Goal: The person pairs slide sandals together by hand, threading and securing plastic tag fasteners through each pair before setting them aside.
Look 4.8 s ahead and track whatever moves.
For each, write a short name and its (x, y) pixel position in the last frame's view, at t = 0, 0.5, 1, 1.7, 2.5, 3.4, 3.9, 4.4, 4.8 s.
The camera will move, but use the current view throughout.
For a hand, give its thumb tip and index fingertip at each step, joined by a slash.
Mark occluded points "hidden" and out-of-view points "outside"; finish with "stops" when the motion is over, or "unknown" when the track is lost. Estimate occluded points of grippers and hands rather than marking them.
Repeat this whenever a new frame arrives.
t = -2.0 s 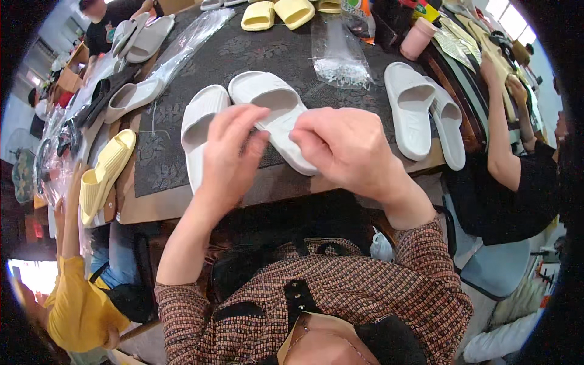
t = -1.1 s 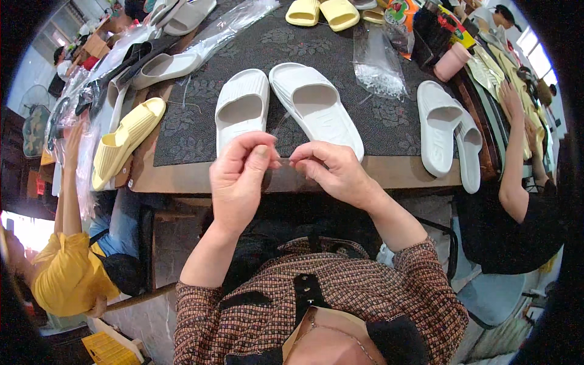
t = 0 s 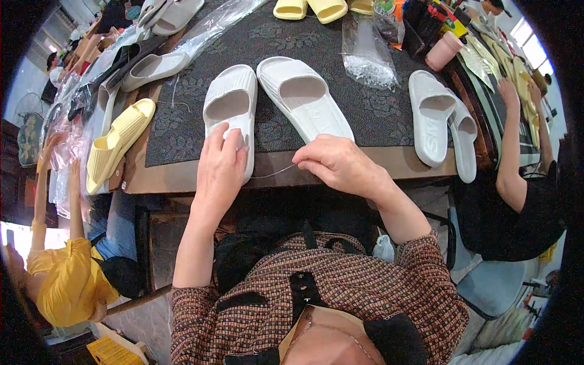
thin plastic tag fastener: (274, 173) (282, 168) (286, 163) (283, 144) (272, 128) (275, 101) (269, 105) stops
left hand: (239, 149)/(236, 131) (264, 173)/(264, 157) (271, 175)/(271, 168) (260, 154)/(265, 144) (257, 141)/(256, 135) (257, 118)/(248, 123) (250, 131)/(241, 137) (254, 133)/(249, 138) (259, 133)/(251, 138)
right hand: (305, 166)/(300, 160) (308, 159)/(305, 154) (306, 158)/(303, 152) (308, 141)/(303, 136) (294, 125)/(289, 121) (312, 56)/(309, 51) (312, 58)/(310, 54) (312, 63)/(310, 60) (312, 62)/(309, 59)

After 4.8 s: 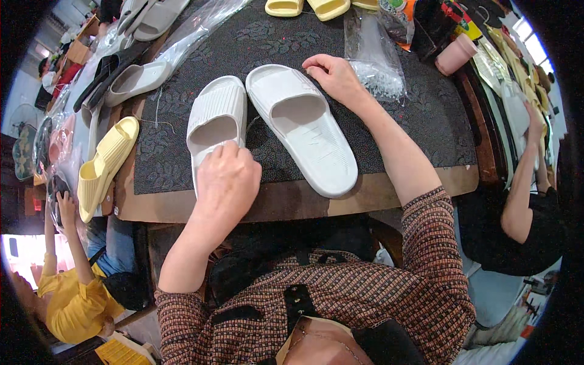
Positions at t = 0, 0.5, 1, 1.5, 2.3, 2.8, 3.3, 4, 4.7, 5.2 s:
light gray slide sandal: (216, 126) (216, 126) (216, 126) (216, 126) (216, 126) (225, 138) (223, 138) (235, 148) stops
thin plastic tag fastener: (257, 125) (259, 131) (272, 121) (275, 121) (267, 129) (259, 130) (263, 126) (258, 127) (262, 66) (253, 71)
left hand: (249, 161)/(241, 166) (251, 152)/(238, 161) (256, 141)/(244, 149) (254, 140)/(241, 147) (261, 140)/(251, 145) (249, 141)/(239, 125) (251, 138)/(244, 122) (233, 130)/(228, 111) (255, 71)/(254, 71) (246, 71)/(249, 70)
right hand: (309, 68)/(306, 64) (306, 68)/(300, 60) (300, 70)/(294, 66) (297, 71)/(292, 68) (287, 61)/(285, 62) (256, 57)/(254, 52) (243, 63)/(240, 65) (262, 53)/(259, 51) (272, 54)/(269, 49) (262, 69)/(260, 65)

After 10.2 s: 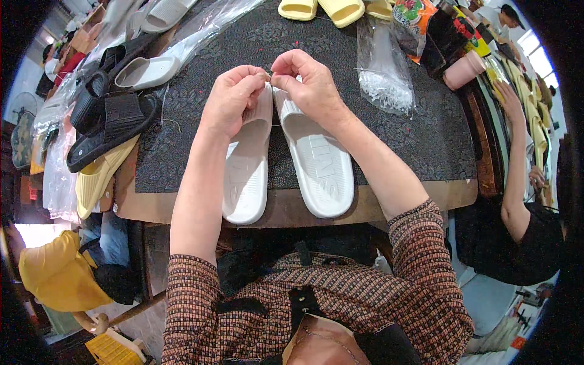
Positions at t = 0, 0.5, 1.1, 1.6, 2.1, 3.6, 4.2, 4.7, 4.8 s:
light gray slide sandal: (247, 153) (247, 153) (247, 153) (247, 153) (247, 153) (247, 153) (247, 153) (253, 175) (251, 183)
light gray slide sandal: (316, 151) (316, 151) (316, 151) (316, 151) (316, 151) (316, 151) (316, 151) (322, 179) (319, 180)
thin plastic tag fastener: (269, 78) (269, 80) (272, 77) (271, 78) (270, 78) (273, 83) (273, 73) (283, 82) (281, 86)
left hand: (262, 75)/(267, 76) (266, 78)/(268, 79) (267, 74)/(269, 74) (264, 73)/(267, 74) (263, 74)/(267, 75) (268, 82)/(271, 81) (267, 72)/(269, 72) (277, 82)/(280, 83) (277, 83)/(280, 84)
right hand: (274, 80)/(274, 70) (276, 81)/(275, 72) (276, 76)/(279, 64) (276, 81)/(277, 69) (276, 79)/(278, 69) (276, 82)/(280, 73) (278, 70)/(277, 58) (289, 78)/(286, 76) (290, 83)/(285, 80)

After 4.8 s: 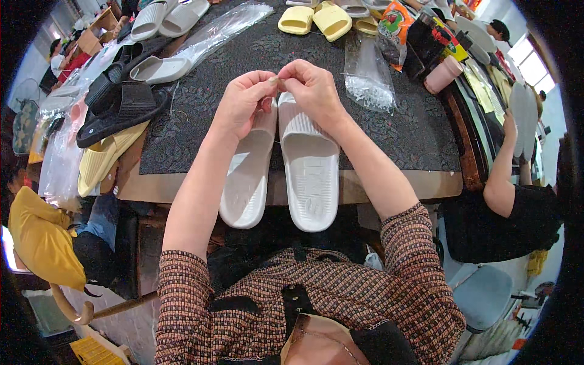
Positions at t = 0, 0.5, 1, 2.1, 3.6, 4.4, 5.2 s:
light gray slide sandal: (249, 162) (243, 161) (251, 156) (403, 126) (427, 133) hidden hidden
light gray slide sandal: (309, 162) (308, 160) (308, 154) (433, 158) (453, 114) hidden hidden
black slide sandal: (109, 125) (109, 125) (109, 125) (109, 125) (203, 108) (401, 158) (453, 149)
black slide sandal: (140, 103) (140, 103) (140, 103) (140, 103) (262, 103) (322, 128) (322, 128)
yellow slide sandal: (98, 165) (98, 165) (98, 165) (98, 165) (98, 165) (106, 151) (166, 140)
yellow slide sandal: (126, 139) (126, 139) (126, 139) (126, 139) (126, 139) (129, 123) (188, 112)
left hand: (275, 79)/(278, 81) (228, 117)/(224, 100) (210, 145)/(210, 139) (183, 134)/(179, 126) (147, 99)/(151, 85) (122, 147)/(111, 133) (154, 141)/(148, 140)
right hand: (286, 80)/(282, 78) (325, 100)/(323, 85) (278, 150)/(275, 136) (426, 123)/(424, 117) (309, 152)/(317, 99) (445, 124)/(442, 110) (384, 110)/(381, 95)

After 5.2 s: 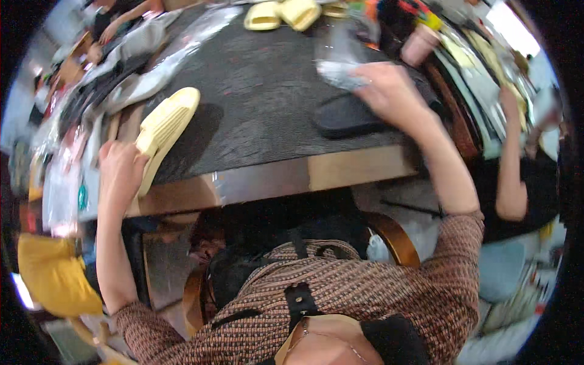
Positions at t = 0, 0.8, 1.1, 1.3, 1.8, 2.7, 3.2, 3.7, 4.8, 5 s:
black slide sandal: (356, 115) (365, 110) (379, 103) (397, 102) stops
yellow slide sandal: (153, 153) (185, 151) (172, 122) (182, 95) (177, 113) (210, 114) (228, 126) (235, 119) (248, 117) (250, 115)
yellow slide sandal: (171, 123) (216, 110) (209, 80) (227, 61) (226, 80) (219, 79) (239, 81) (206, 92) (209, 108) (210, 109)
left hand: (142, 155)/(136, 156) (174, 142)/(170, 138) (175, 117)/(171, 115) (192, 115)/(183, 110) (209, 159)/(193, 152) (195, 129)/(201, 116) (219, 115)/(232, 92) (213, 110)/(210, 101) (231, 111)/(225, 111) (232, 108)/(230, 114)
right hand: (362, 90)/(357, 75) (369, 133)/(365, 118) (388, 115)/(384, 105) (330, 81)/(323, 72) (273, 63)/(267, 70) (308, 78)/(303, 73) (351, 118)/(349, 107) (348, 97)/(353, 93) (347, 82)/(349, 82) (347, 83)/(349, 83)

